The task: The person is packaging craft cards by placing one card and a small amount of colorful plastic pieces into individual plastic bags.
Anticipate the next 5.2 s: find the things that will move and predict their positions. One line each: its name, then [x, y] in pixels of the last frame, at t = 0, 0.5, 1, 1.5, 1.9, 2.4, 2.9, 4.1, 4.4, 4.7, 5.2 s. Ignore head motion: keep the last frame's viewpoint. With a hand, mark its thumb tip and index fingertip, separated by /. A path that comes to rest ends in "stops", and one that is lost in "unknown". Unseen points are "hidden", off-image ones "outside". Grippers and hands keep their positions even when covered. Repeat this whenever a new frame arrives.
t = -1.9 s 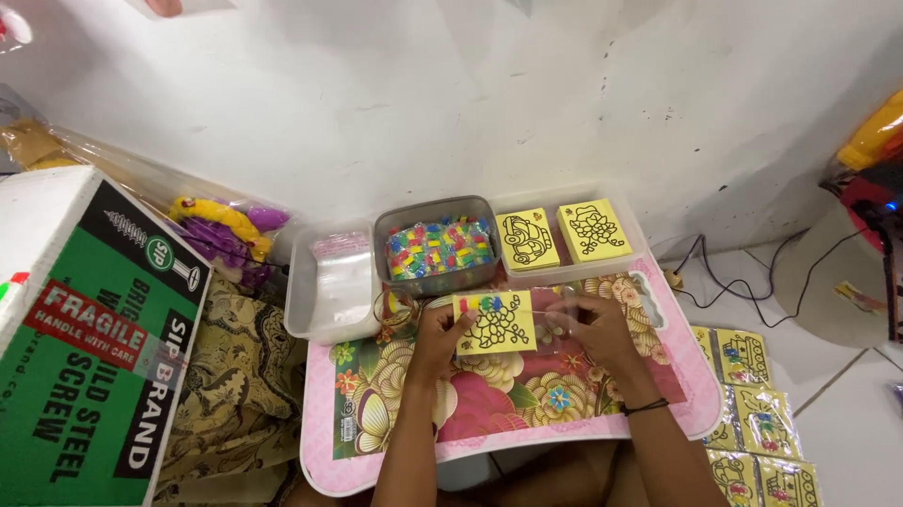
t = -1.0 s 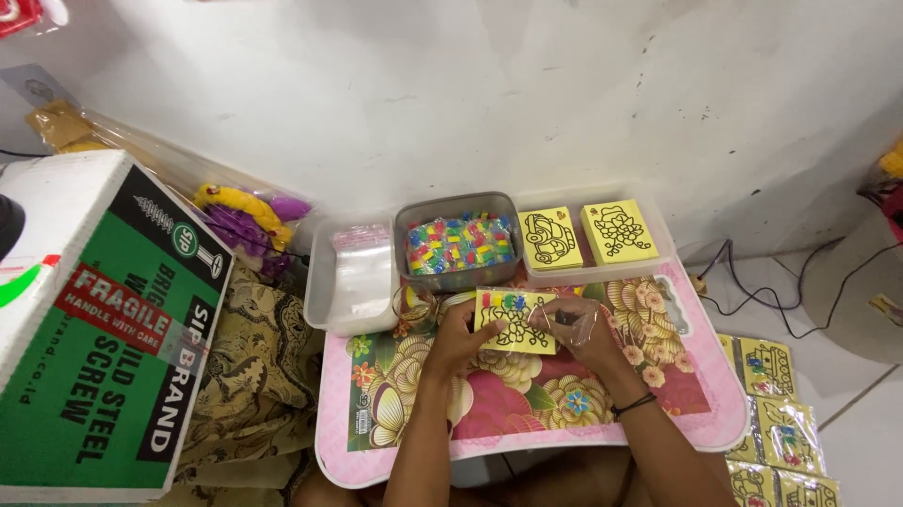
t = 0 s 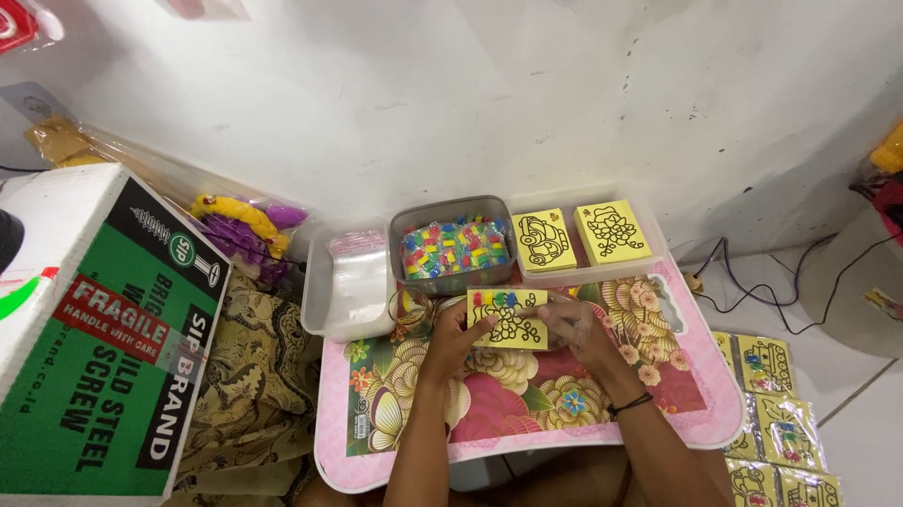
bagged yellow card with colorful pieces: [508, 318] [512, 317] [510, 316] [511, 317] [510, 317] [508, 313] [505, 307] [503, 297] [525, 302] [539, 310] [523, 326]
left hand: [489, 321]/[496, 304] [493, 316]/[499, 311] [492, 316]/[496, 315] [494, 317]/[498, 316] [494, 317]/[500, 309] [489, 313]/[494, 300] [487, 306]/[495, 303] [488, 304]/[487, 314] [525, 322]/[520, 315] [510, 314]/[500, 299] [507, 322]/[504, 299]
right hand: [542, 313]/[523, 321] [550, 306]/[527, 314] [550, 301]/[522, 318] [552, 299]/[522, 308] [553, 299]/[516, 302] [559, 301]/[536, 289] [589, 301]/[559, 310] [529, 333]/[525, 305] [554, 307]/[551, 294] [567, 301]/[573, 284] [549, 311]/[547, 285]

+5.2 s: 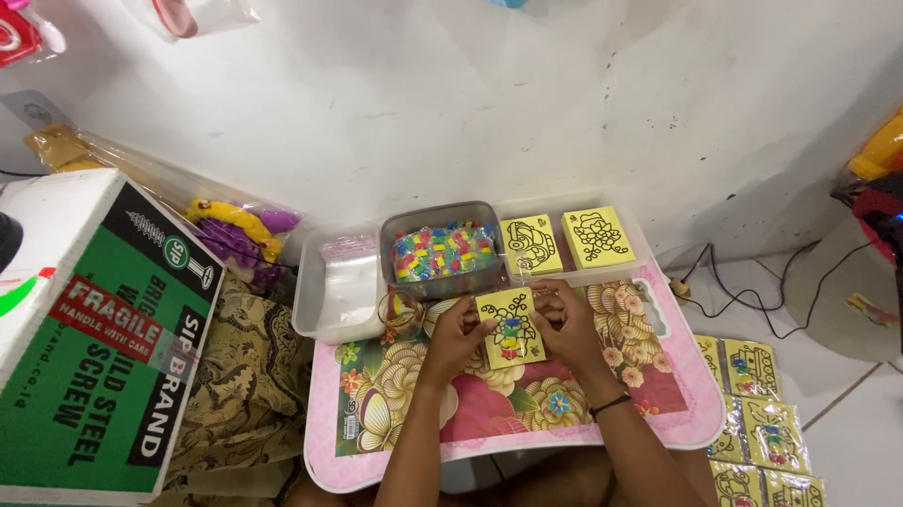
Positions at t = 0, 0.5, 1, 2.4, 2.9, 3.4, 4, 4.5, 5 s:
left hand: [494, 323]/[492, 301] [496, 318]/[490, 300] [474, 304]/[479, 293] [474, 302]/[484, 306] [480, 304]/[485, 292] [473, 299]/[483, 294] [471, 305]/[479, 313] [471, 308]/[470, 310] [491, 310]/[483, 309]
right hand: [535, 312]/[532, 287] [536, 308]/[537, 277] [535, 309]/[531, 285] [541, 296]/[531, 303] [544, 293]/[534, 294] [543, 295]/[533, 295] [539, 297]/[530, 296] [525, 304]/[526, 303] [509, 324]/[515, 325]

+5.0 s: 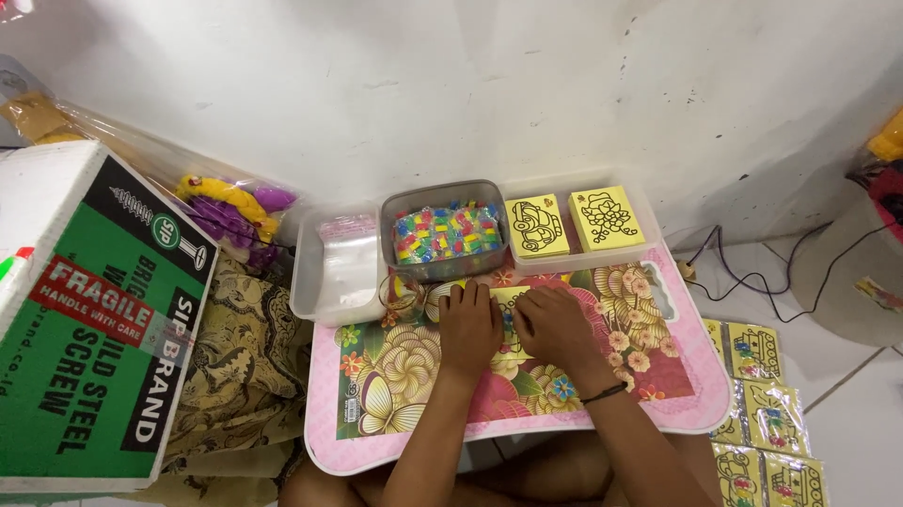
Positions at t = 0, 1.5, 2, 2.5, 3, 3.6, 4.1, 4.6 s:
bagged yellow card with colorful pieces: [508, 318] [506, 305] [510, 313] [510, 316] [510, 326] [530, 322] [567, 322] [830, 418]
left hand: [496, 297]/[488, 295] [512, 307]/[503, 310] [512, 309]/[504, 302] [495, 300]/[491, 285] [486, 296]/[491, 291] [487, 295]/[488, 281] [481, 300]/[487, 287] [493, 308]/[498, 304]
right hand: [514, 311]/[520, 312] [514, 325]/[511, 306] [513, 323]/[510, 296] [510, 321]/[506, 291] [529, 302]/[535, 271] [552, 288]/[567, 256] [588, 291]/[604, 265] [897, 406]/[897, 403]

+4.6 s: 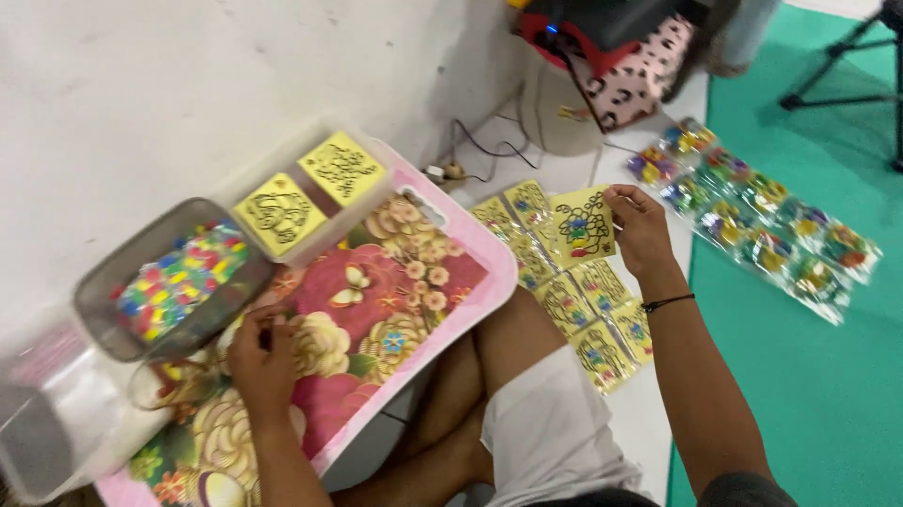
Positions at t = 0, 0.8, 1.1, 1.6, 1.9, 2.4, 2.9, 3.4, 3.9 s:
bagged yellow card with colorful pieces: [581, 227] [626, 325] [634, 322] [631, 322] stops
right hand: [607, 191]/[606, 189] [614, 312]/[613, 309] [603, 322]/[606, 320] [577, 354]/[576, 319] [577, 356]/[578, 321] [573, 362]/[577, 313] [616, 329]/[612, 299] [615, 332]/[609, 300] [608, 327]/[610, 302]

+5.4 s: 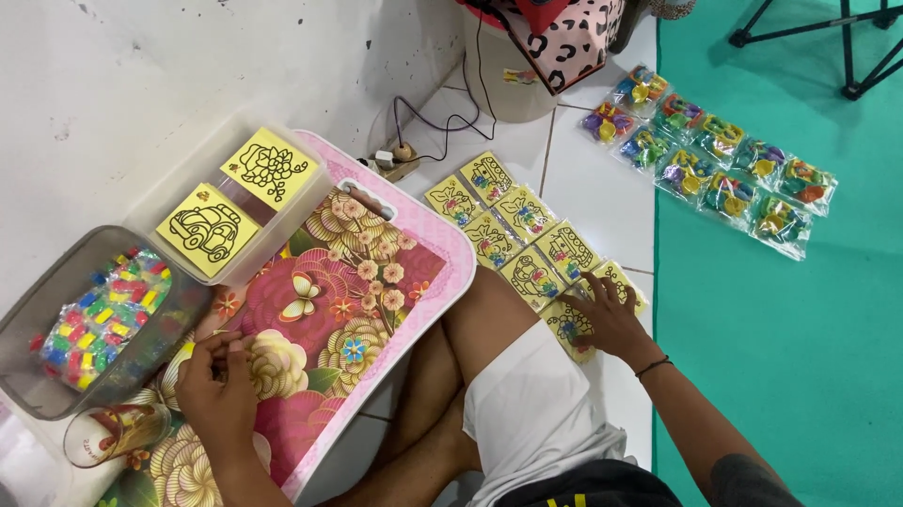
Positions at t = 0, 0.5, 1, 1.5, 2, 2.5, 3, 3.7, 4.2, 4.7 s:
bagged yellow card with colorful pieces: [615, 287] [613, 285] [614, 287] [605, 321] hidden hidden hidden hidden hidden hidden
empty clear plastic bag: hidden hidden hidden hidden hidden hidden [20, 461] outside [68, 399] [195, 374]
left hand: [239, 347]/[237, 340] [238, 348]/[234, 340] [237, 348]/[236, 341] [218, 362]/[221, 352] [192, 381]/[180, 358] [11, 499]/outside [47, 478]/[47, 471] outside [34, 463]/[82, 402] [152, 423]/[189, 395]
right hand: [576, 346]/[562, 298] [574, 345]/[562, 298] [577, 338]/[565, 291] [427, 268]/[417, 230] [216, 351]/[217, 338] [237, 356]/[238, 342] [216, 364]/[243, 344] [223, 363]/[246, 346] [218, 312]/[249, 347] [190, 350]/[228, 366]

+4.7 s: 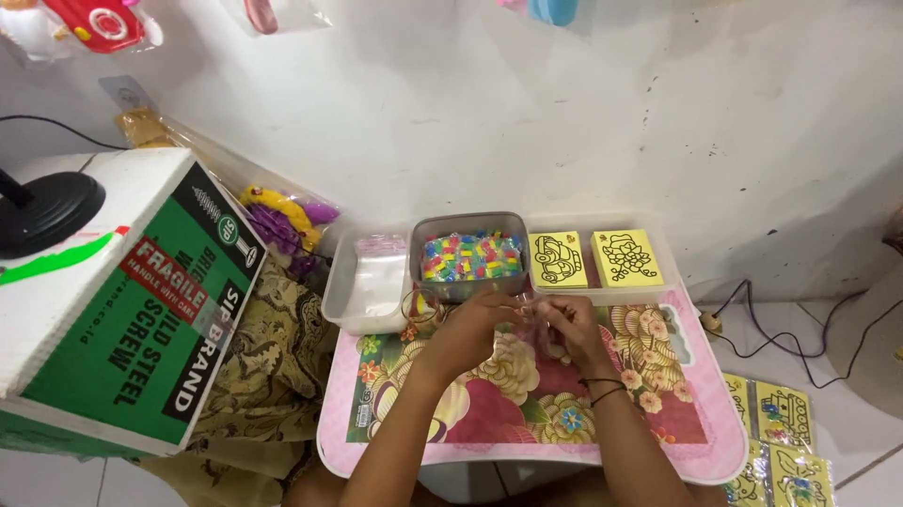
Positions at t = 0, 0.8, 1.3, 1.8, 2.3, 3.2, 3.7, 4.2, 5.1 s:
yellow card with car drawing: [557, 259] [557, 259] [557, 259] [557, 259] [557, 259] [557, 259] [557, 259] [561, 254] [627, 266]
left hand: [488, 323]/[517, 328] [504, 313]/[514, 309] [507, 327]/[512, 330] [503, 322]/[492, 340] [506, 318]/[506, 333] [505, 323]/[506, 331] [501, 319]/[507, 323] stops
right hand: [538, 307]/[540, 334] [555, 300]/[552, 304] [551, 302]/[548, 305] [570, 290]/[564, 304] [556, 290]/[549, 313] [581, 288]/[558, 284] [593, 278]/[596, 279] [584, 274]/[591, 269] [677, 278]/[685, 279]

